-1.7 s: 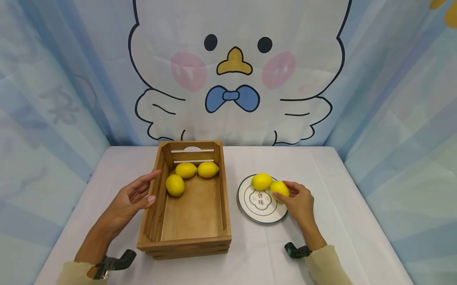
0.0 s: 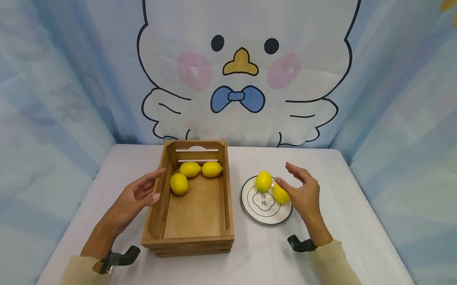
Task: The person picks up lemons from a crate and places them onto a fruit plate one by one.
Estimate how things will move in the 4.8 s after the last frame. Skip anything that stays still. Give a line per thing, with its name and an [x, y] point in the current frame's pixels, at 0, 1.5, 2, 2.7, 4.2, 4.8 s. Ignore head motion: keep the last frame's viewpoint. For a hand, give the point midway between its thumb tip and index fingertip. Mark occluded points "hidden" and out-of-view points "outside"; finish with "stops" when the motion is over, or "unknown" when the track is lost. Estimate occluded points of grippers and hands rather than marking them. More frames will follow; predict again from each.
right hand: [282, 170] [243, 153] [234, 146] [219, 132] [176, 138] [172, 146]

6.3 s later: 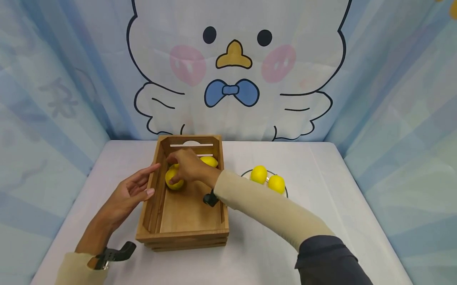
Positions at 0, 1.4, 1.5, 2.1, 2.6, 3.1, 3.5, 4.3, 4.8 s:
yellow lemon: [174, 179] [176, 187] [177, 187] [184, 189] [189, 188] [185, 196] [181, 206] [172, 210] [166, 203]
right hand: [170, 171] [176, 184] [176, 185] [179, 190] [183, 189] [181, 197] [177, 206] [168, 207] [165, 197]

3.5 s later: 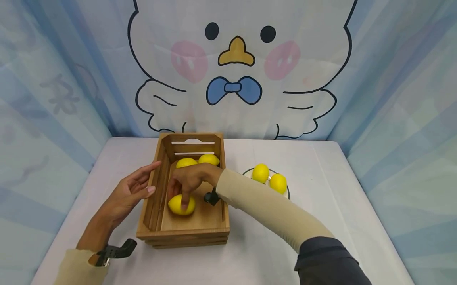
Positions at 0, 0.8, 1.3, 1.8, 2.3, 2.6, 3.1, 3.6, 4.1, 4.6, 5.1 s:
yellow lemon: [182, 204] [173, 208] [167, 202] [165, 195] [164, 192] [163, 191] [161, 188] [162, 186] [168, 168] [192, 151] [222, 147]
right hand: [178, 204] [169, 206] [166, 195] [165, 189] [163, 186] [163, 184] [162, 181] [163, 178] [171, 161] [197, 145] [228, 143]

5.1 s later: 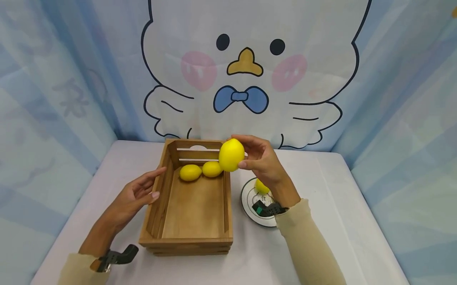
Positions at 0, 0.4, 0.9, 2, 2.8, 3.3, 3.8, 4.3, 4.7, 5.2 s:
yellow lemon: [231, 155] [248, 162] [256, 174] [268, 195] [268, 198] stops
right hand: [236, 151] [252, 157] [259, 171] [266, 191] [266, 194] [266, 195] [271, 183] [261, 167] [253, 161] [243, 153]

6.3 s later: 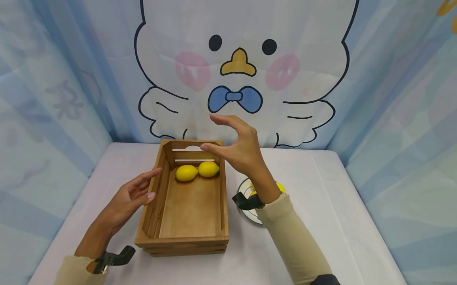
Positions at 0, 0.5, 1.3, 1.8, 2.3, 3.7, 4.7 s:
yellow lemon: [186, 173] [186, 173] [186, 173] [186, 173] [186, 173] [187, 174] [187, 186]
right hand: [209, 133] [191, 126] [175, 129] [170, 145] [173, 155] [185, 172] [185, 186]

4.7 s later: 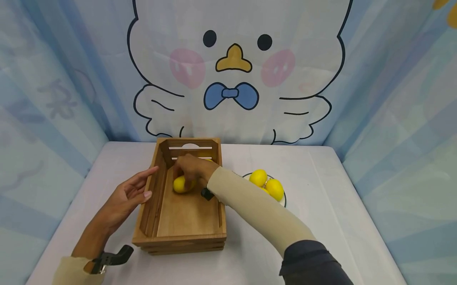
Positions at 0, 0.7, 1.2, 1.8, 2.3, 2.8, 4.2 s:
yellow lemon: [184, 184] [185, 196] [185, 208] [180, 213] [175, 211] [172, 206] [192, 189]
right hand: [182, 184] [183, 197] [181, 206] [177, 209] [172, 206] [170, 200] [192, 182]

